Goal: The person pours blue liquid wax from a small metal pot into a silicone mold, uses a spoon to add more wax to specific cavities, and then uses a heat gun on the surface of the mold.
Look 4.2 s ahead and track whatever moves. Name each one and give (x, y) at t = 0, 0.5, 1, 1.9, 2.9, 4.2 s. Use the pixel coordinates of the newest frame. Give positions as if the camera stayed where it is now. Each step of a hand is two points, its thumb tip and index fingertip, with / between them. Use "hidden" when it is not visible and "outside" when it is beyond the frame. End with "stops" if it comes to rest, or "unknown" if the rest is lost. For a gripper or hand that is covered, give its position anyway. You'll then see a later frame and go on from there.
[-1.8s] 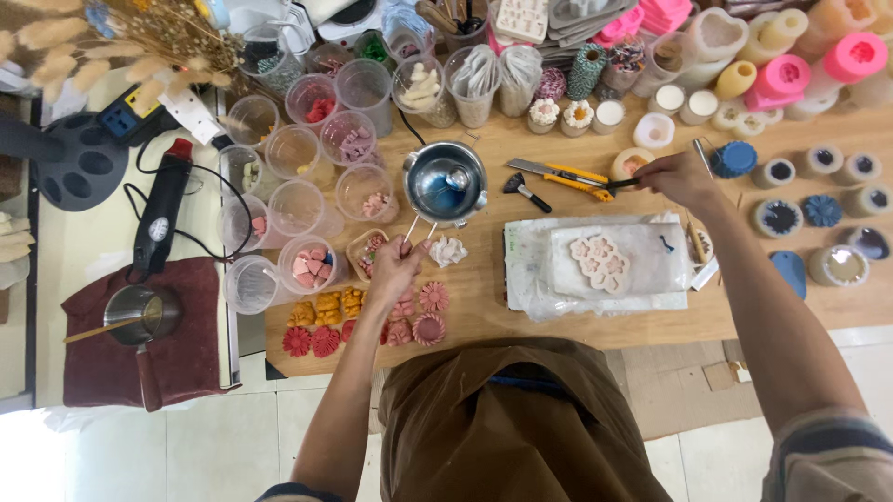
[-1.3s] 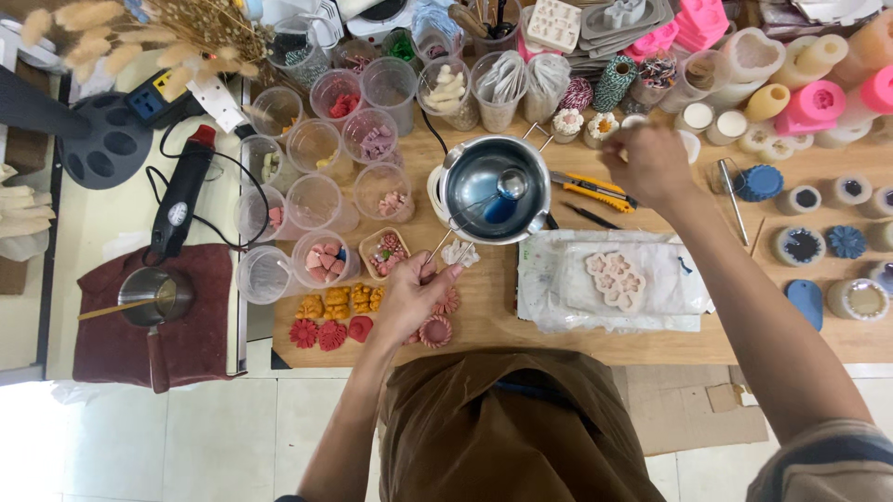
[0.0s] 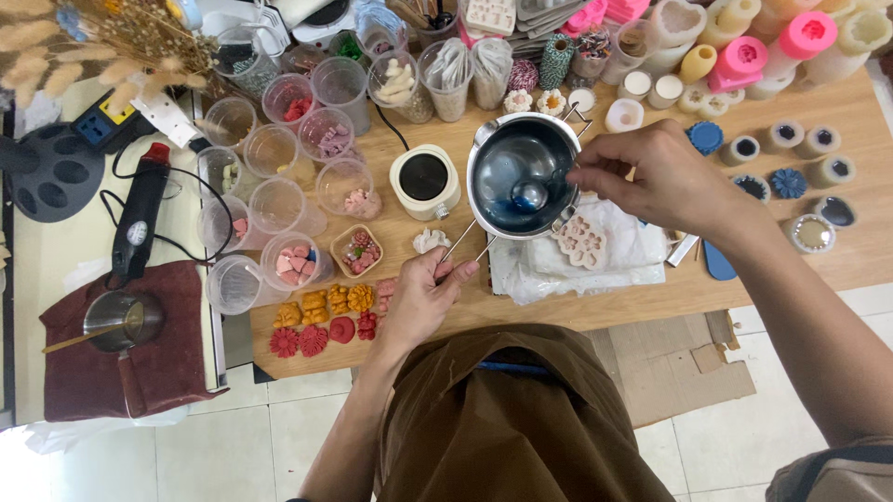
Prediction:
small steel melting pot with wire handle: (523, 177) (536, 185) (552, 198) (496, 191) stops
metal spoon with wire handle: (551, 181) (565, 164) (572, 207) (623, 211) (623, 211) (601, 220)
left hand: (476, 266)/(457, 279) (466, 255)/(460, 289) (476, 257)/(464, 289) (437, 251)/(437, 287) stops
right hand: (578, 180)/(583, 173) (570, 165)/(585, 162) (613, 161)/(612, 175) (663, 191)/(662, 205) (649, 206)/(660, 211) (614, 225)/(625, 231)

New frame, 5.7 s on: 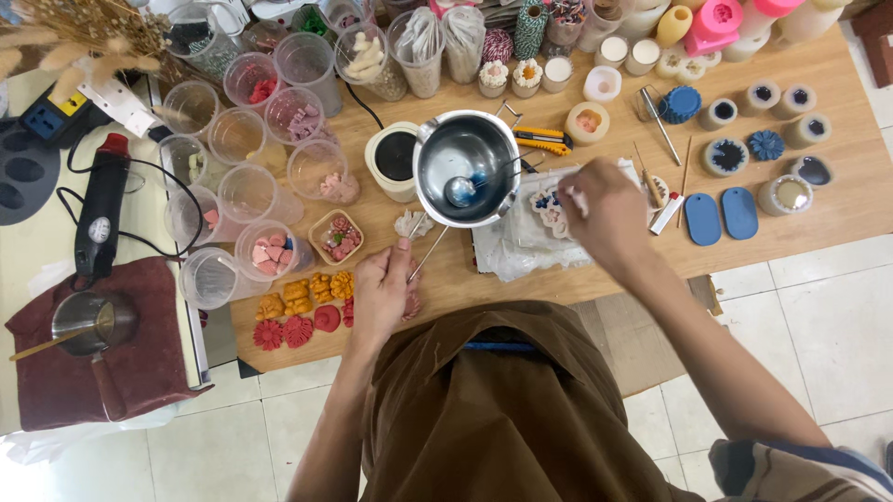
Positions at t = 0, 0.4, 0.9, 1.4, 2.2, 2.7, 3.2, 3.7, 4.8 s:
small steel melting pot with wire handle: (466, 169) (452, 167) (453, 171) (455, 172) (485, 171) (505, 177) (507, 173) (521, 175) (463, 181)
metal spoon with wire handle: (488, 177) (474, 178) (472, 179) (475, 180) (506, 180) (523, 182) (545, 151) (550, 182) (582, 185)
left hand: (404, 242)/(410, 280) (394, 241)/(408, 271) (393, 243)/(410, 274) (396, 245)/(410, 273) (419, 241)/(418, 284) (434, 245)/(429, 282) (436, 241)/(429, 277) (453, 238)/(440, 271) (405, 242)/(412, 270)
right hand: (564, 194)/(568, 189) (538, 249)/(532, 229) (531, 239)/(534, 214) (550, 260)/(557, 249) (602, 346)/(599, 319) (571, 174)/(571, 151) (548, 153)/(545, 142) (591, 144)/(581, 146) (607, 178)/(604, 174)

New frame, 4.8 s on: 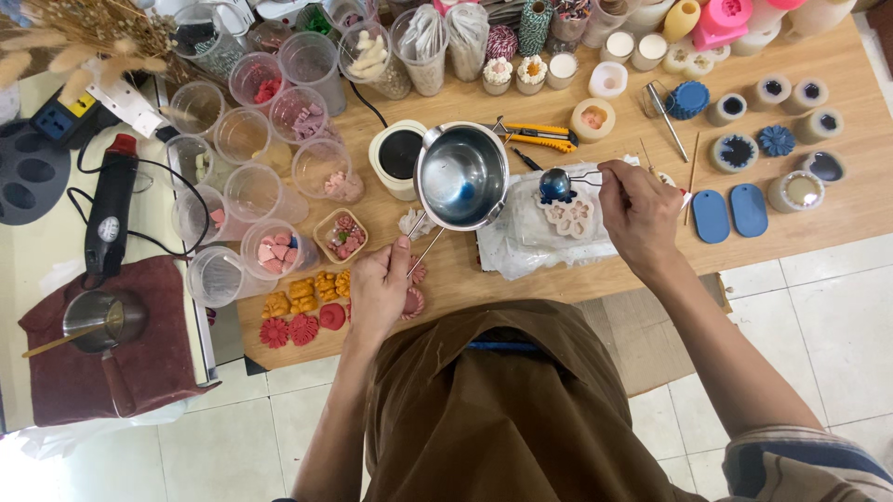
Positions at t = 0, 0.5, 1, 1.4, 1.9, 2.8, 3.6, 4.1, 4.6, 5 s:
small steel melting pot with wire handle: (462, 176) (463, 175) (468, 175) (471, 173) (500, 179) (486, 179) (476, 182) (483, 181) (520, 185) (527, 191)
metal spoon with wire handle: (582, 179) (600, 177) (609, 175) (610, 174) (554, 168) (611, 171) (591, 203) (598, 198) (540, 170) (543, 203)
left hand: (404, 238)/(412, 266) (405, 238)/(409, 271) (409, 238)/(414, 267) (408, 237)/(413, 272) (433, 243)/(420, 277) (423, 240)/(414, 279) (415, 244)/(416, 271) (421, 241)/(414, 280) (453, 243)/(435, 277) (460, 243)/(442, 275)
right hand: (607, 172)/(604, 167) (653, 156)/(644, 157) (643, 180)/(639, 173) (646, 185)/(641, 179) (579, 178)/(571, 165) (674, 142)/(663, 146) (614, 219)/(611, 208) (631, 214)/(628, 203) (557, 177)/(553, 169) (579, 176)/(575, 174)

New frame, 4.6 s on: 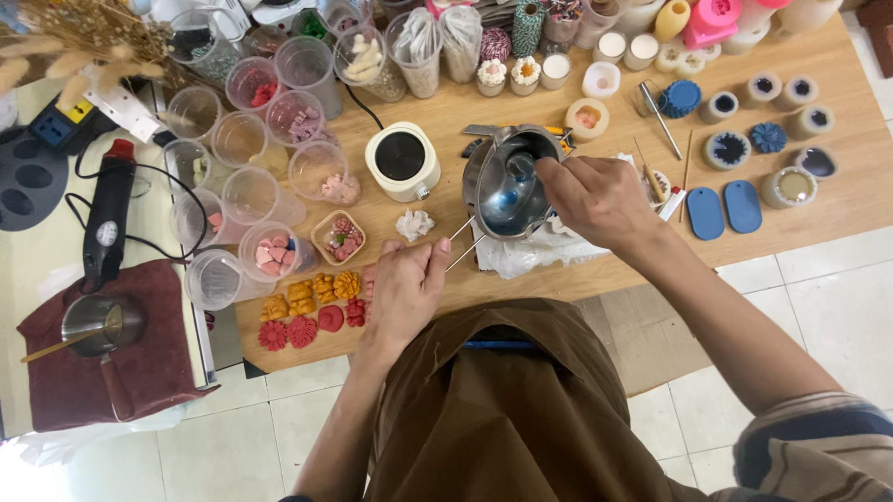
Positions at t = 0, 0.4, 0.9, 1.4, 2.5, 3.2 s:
small steel melting pot with wire handle: (513, 183) (521, 188) (462, 179) (462, 181) (467, 185) (471, 188)
metal spoon with wire handle: (533, 167) (537, 201) (588, 188) (588, 193) (588, 193) (546, 167)
left hand: (447, 242)/(430, 275) (455, 241)/(438, 274) (405, 233)/(403, 263) (403, 236)/(399, 270) (407, 237)/(405, 269) (405, 242)/(408, 276)
right hand: (550, 174)/(546, 166) (571, 173)/(568, 171) (625, 192)/(621, 184) (623, 208)/(621, 200) (621, 218)/(619, 211) (602, 154)/(590, 149)

